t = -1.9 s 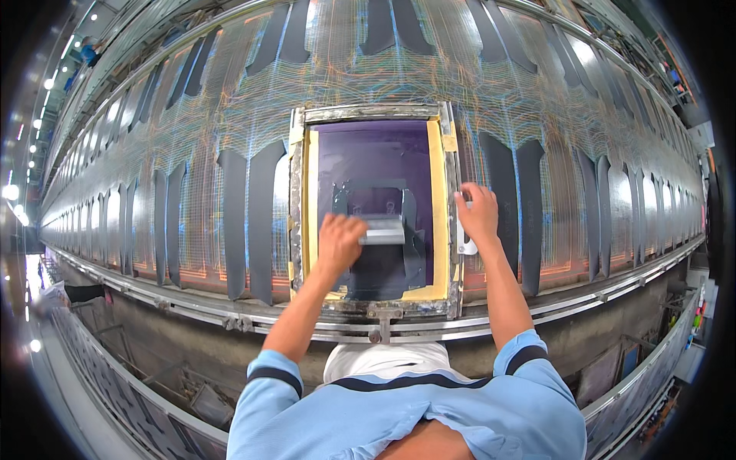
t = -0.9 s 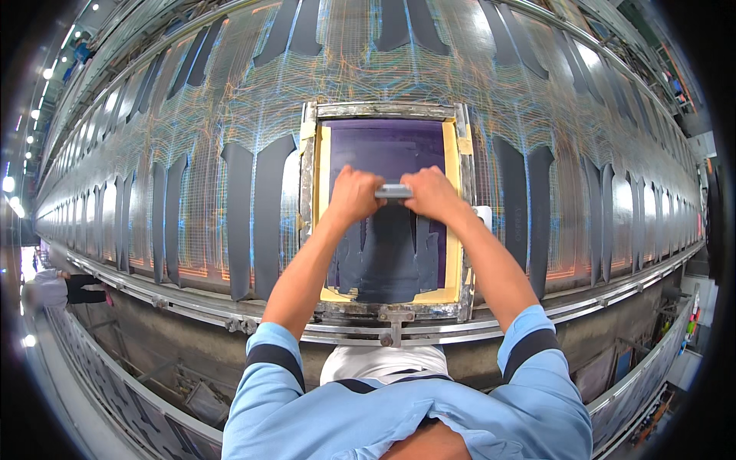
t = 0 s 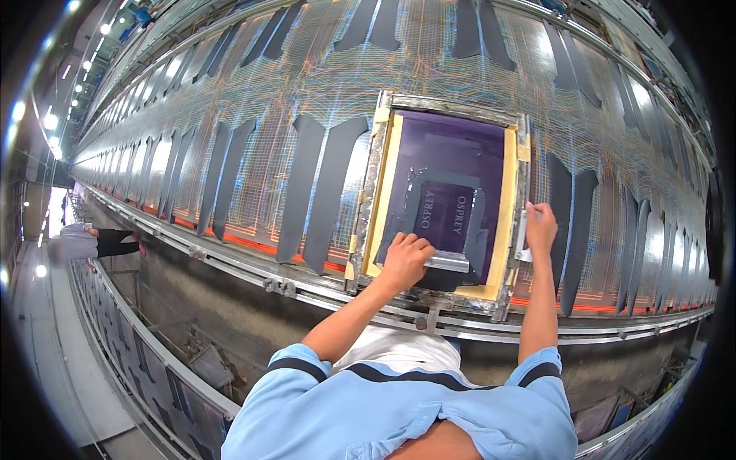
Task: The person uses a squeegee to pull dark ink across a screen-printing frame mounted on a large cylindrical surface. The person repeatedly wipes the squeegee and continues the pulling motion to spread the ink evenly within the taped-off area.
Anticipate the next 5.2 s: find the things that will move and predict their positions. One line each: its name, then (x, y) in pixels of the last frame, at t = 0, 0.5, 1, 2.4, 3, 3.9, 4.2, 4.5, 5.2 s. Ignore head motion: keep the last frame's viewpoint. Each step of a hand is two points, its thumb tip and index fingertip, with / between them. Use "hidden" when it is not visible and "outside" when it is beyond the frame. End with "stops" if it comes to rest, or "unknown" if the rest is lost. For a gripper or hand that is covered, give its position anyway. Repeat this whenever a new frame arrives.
metal-handled squeegee: (437, 261) (371, 237) (303, 258) (326, 191) (315, 232) (214, 209) (213, 232) (221, 187) (219, 209)
purple screen-printing frame: (446, 200) (382, 174) (330, 182) (328, 180) (328, 180) (230, 162) (238, 173) stops
left hand: (419, 265)/(431, 253) (360, 247)/(365, 233) (292, 263)/(297, 252) (309, 194)/(312, 185) (301, 238)/(304, 228) (210, 213)/(212, 205) (207, 238)/(209, 228) (215, 190)/(217, 183) (215, 203)/(219, 204)
right hand: (530, 203)/(533, 209) (473, 168)/(480, 176) (405, 175)/(412, 182) (341, 200)/(340, 187) (316, 236)/(334, 217) (273, 166)/(281, 169) (283, 172)/(293, 174) (281, 186)/(294, 180) (325, 268)/(331, 266)

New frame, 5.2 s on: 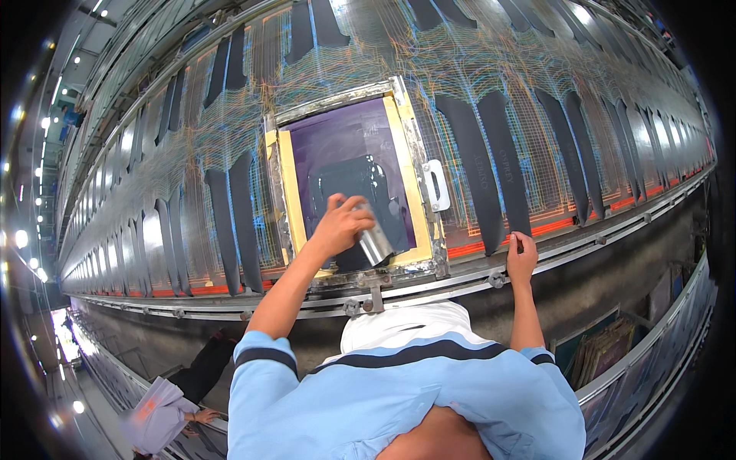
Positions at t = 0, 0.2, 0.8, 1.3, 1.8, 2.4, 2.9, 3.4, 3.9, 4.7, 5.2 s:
metal-handled squeegee: (369, 233) (385, 227) (309, 239) (313, 201) (351, 203) (367, 238) (353, 171) (367, 238) (277, 250) (242, 232) (241, 200)
purple screen-printing frame: (352, 187) (352, 187) (352, 187) (352, 187) (352, 187) (352, 187) (352, 187) (359, 184) (273, 203) (242, 215) (242, 215)
left hand: (355, 231)/(369, 227) (373, 228)/(387, 224) (317, 245)/(307, 251) (320, 210)/(309, 214) (344, 210)/(343, 202) (353, 246)/(354, 235) (343, 185)/(342, 176) (352, 247)/(356, 229) (270, 256)/(269, 248) (234, 237)/(235, 229) (236, 206)/(234, 203)
right hand: (513, 237)/(514, 234) (513, 237)/(513, 234) (444, 166)/(446, 162) (429, 158)/(433, 158) (379, 173)/(383, 159) (385, 240)/(379, 229) (367, 174)/(368, 167) (434, 156)/(442, 156) (334, 173)/(339, 167) (288, 187)/(292, 179) (252, 203)/(251, 196)

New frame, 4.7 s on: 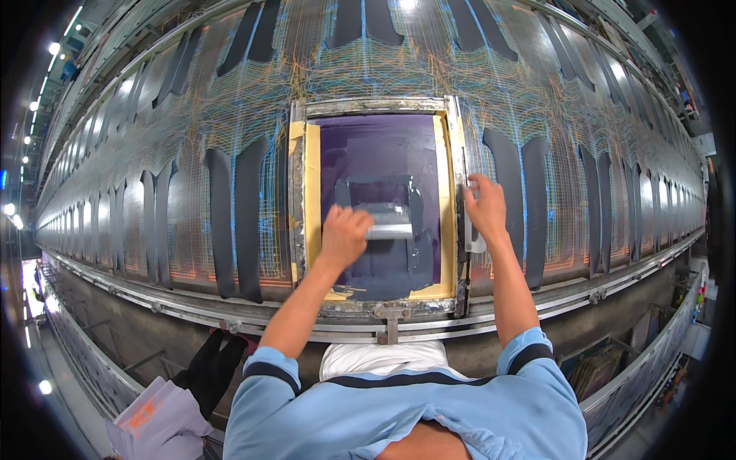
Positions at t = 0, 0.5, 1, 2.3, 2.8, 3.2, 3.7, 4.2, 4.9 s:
metal-handled squeegee: (381, 228) (385, 184) (387, 189) (291, 265) (243, 294) (239, 216) (249, 220) (244, 189) (248, 268)
purple screen-printing frame: (377, 206) (377, 206) (377, 206) (291, 201) (252, 207) (237, 212) (237, 212) (237, 212) (251, 213)
left hand: (361, 231)/(370, 222) (373, 189)/(371, 186) (373, 197)/(372, 191) (279, 269)/(285, 261) (234, 301)/(237, 292) (228, 224)/(230, 215) (240, 226)/(238, 222) (235, 194)/(232, 193) (241, 273)/(242, 263)
right hand: (467, 188)/(469, 180) (400, 192)/(402, 183) (402, 198)/(406, 188) (385, 195)/(388, 197) (323, 196)/(329, 197) (275, 203)/(282, 188) (263, 226)/(262, 218) (256, 195)/(259, 188) (334, 195)/(348, 196)

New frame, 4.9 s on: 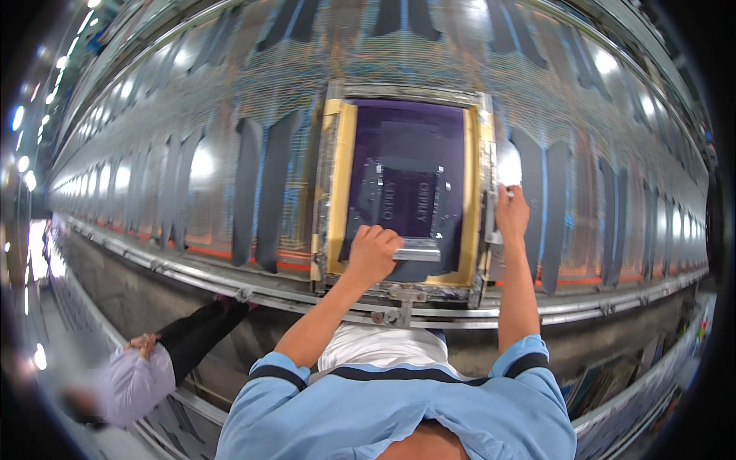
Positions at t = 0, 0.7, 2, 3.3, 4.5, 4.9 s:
metal-handled squeegee: (407, 250) (263, 235) (257, 239) (242, 239) (171, 178) (176, 223)
purple screen-printing frame: (406, 190) (265, 182) (259, 181) (260, 185) (178, 186) (178, 186)
left hand: (392, 255)/(401, 243) (254, 239)/(257, 229) (246, 240)/(247, 236) (229, 243)/(232, 233) (171, 182)/(170, 177) (170, 218)/(169, 216)
right hand: (501, 184)/(508, 186) (351, 171)/(357, 178) (270, 238)/(269, 233) (327, 168)/(337, 176) (170, 180)/(177, 172) (187, 222)/(186, 216)

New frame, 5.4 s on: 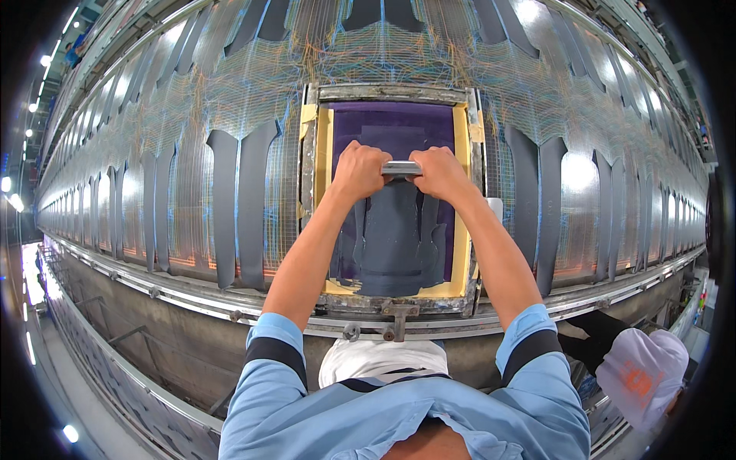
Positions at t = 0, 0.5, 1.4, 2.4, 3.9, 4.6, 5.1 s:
metal-handled squeegee: (400, 169) (396, 263) (242, 266) (250, 216) (226, 256) (168, 264) (160, 187)
purple screen-printing frame: (392, 197) (395, 197) (246, 192) (248, 193) (235, 187) (182, 198) (164, 200)
left hand: (386, 177)/(383, 174) (379, 269)/(386, 257) (234, 274)/(235, 266) (240, 216)/(240, 209) (214, 259)/(216, 250) (163, 266)/(162, 260) (160, 192)/(158, 186)
right hand: (414, 179)/(417, 174) (484, 189)/(494, 186) (329, 181)/(336, 188) (264, 220)/(264, 209) (294, 183)/(305, 186) (213, 187)/(221, 187) (156, 195)/(163, 184)

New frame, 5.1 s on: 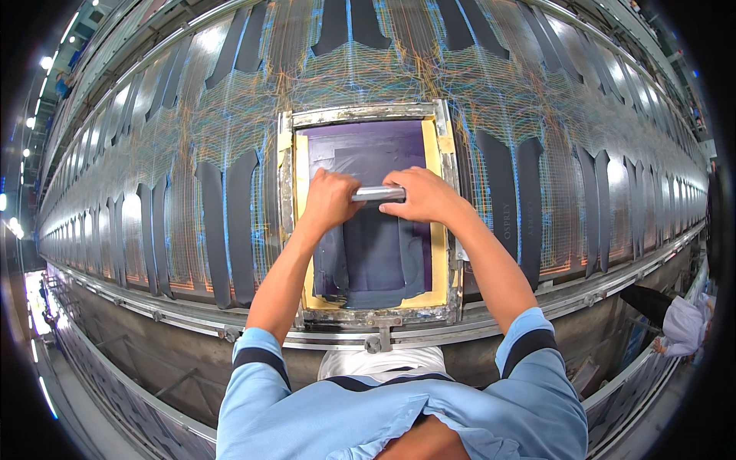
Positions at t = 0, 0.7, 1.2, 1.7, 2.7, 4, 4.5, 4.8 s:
metal-handled squeegee: (375, 194) (377, 195) (381, 275) (371, 280) (234, 234) (243, 278) (238, 280) (177, 272)
purple screen-printing frame: (369, 213) (369, 213) (369, 213) (371, 212) (219, 228) (219, 228) (237, 225) (175, 228)
left hand: (359, 203)/(355, 194) (363, 206)/(358, 201) (360, 279)/(365, 270) (348, 285)/(355, 274) (224, 242)/(226, 235) (232, 279)/(233, 274) (228, 286)/(227, 274) (174, 278)/(173, 269)
right hand: (387, 207)/(392, 190) (388, 206)/(390, 199) (389, 279)/(394, 261) (468, 197)/(470, 205) (269, 210)/(281, 202) (250, 283)/(251, 269) (305, 202)/(317, 209) (218, 216)/(227, 217)

